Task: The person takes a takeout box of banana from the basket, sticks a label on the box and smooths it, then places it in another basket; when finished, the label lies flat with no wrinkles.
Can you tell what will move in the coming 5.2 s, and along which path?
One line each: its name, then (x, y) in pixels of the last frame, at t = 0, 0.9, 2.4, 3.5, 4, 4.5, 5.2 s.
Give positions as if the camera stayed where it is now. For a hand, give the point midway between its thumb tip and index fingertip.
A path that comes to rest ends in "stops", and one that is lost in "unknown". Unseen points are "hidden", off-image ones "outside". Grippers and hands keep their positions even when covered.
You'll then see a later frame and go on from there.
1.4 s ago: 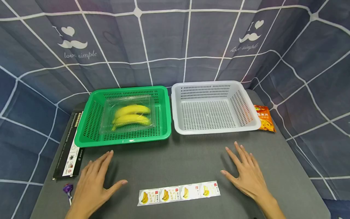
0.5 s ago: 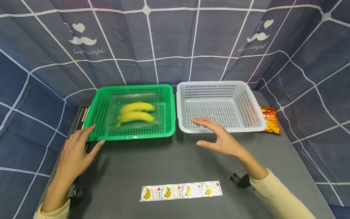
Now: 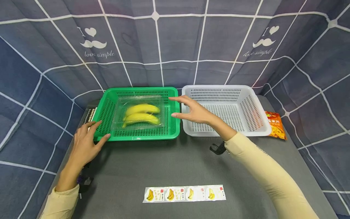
clear takeout box of bananas: (139, 114) (139, 114) (139, 113) (154, 103) (169, 116) (182, 133) (184, 149)
right hand: (169, 107) (149, 104) (150, 108) (178, 96) (196, 109) (209, 127) (213, 146)

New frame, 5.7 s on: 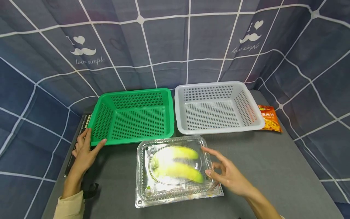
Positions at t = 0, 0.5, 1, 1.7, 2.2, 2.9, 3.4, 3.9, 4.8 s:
clear takeout box of bananas: (175, 169) (180, 168) (182, 164) stops
strip of banana labels: (183, 197) (183, 197) (183, 197) (183, 197) (183, 197) (183, 197) (183, 197) (183, 193) (174, 194)
banana label sticker: (193, 192) (193, 192) (193, 192) (193, 192) (193, 192) (193, 192) (193, 192) (193, 192) (184, 194)
left hand: (92, 134) (93, 134) (92, 135) (100, 141) (131, 178) (142, 202) (146, 205) (147, 205) (140, 200)

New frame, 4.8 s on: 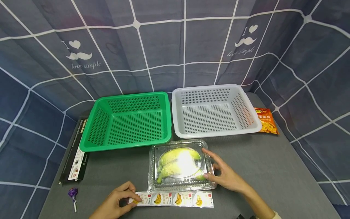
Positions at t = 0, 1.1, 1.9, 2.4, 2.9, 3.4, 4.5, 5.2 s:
strip of banana labels: (172, 199) (172, 180) (186, 148) (195, 122) (196, 118) (199, 114) (204, 122) (204, 120)
banana label sticker: (182, 199) (180, 187) (194, 158) (198, 137) (199, 128) (201, 125) (204, 130) (203, 128)
left hand: (137, 205) (147, 166) (169, 127) (169, 125) (184, 138) (187, 128) (199, 130) (198, 126)
right hand: (203, 164) (207, 164) (190, 155) (198, 133) (200, 122) (201, 119) (205, 118) (204, 118)

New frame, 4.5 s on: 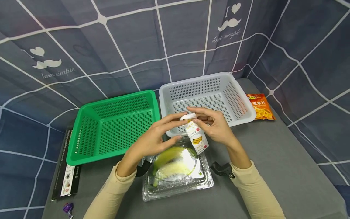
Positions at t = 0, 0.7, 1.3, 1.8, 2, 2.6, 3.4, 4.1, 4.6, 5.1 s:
strip of banana labels: (191, 119) (190, 117) (190, 117) (192, 114) (194, 106) stops
banana label sticker: (192, 128) (191, 126) (190, 125) (173, 115) (164, 125) (167, 163) (172, 165) stops
left hand: (184, 130) (182, 126) (182, 125) (162, 118) (152, 128) (158, 160) (168, 169) (171, 177) (173, 179) (173, 176)
right hand: (191, 115) (189, 116) (190, 117) (195, 115) (198, 112) stops

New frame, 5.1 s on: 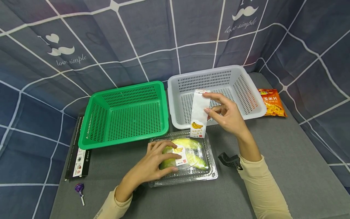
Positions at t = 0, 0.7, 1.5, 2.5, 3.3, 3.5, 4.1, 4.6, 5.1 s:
strip of banana labels: (201, 99) (201, 98) (201, 114) (199, 133) (184, 145) (179, 150) (172, 192) stops
left hand: (178, 166) (179, 166) (175, 147) (174, 138) (152, 159) (146, 166) (142, 199) (143, 202) (146, 200)
right hand: (205, 103) (205, 104) (201, 114) (196, 130) (197, 135) (196, 135) (196, 129) (197, 129) (200, 127)

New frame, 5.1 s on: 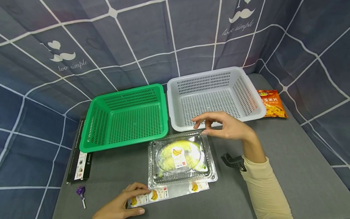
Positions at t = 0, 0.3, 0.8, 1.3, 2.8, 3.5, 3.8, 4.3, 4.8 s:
clear takeout box of bananas: (182, 159) (182, 159) (182, 159) (181, 159) (182, 159) (182, 170) (177, 163) (176, 148) (179, 113)
banana label sticker: (179, 158) (179, 158) (179, 158) (178, 158) (178, 157) (178, 168) (174, 162) (171, 146) (176, 110)
left hand: (145, 202) (138, 194) (145, 169) (154, 166) (154, 165) (148, 171) (141, 166) (135, 149) (143, 115)
right hand: (197, 129) (198, 129) (197, 129) (197, 128) (238, 100) (238, 100) unknown

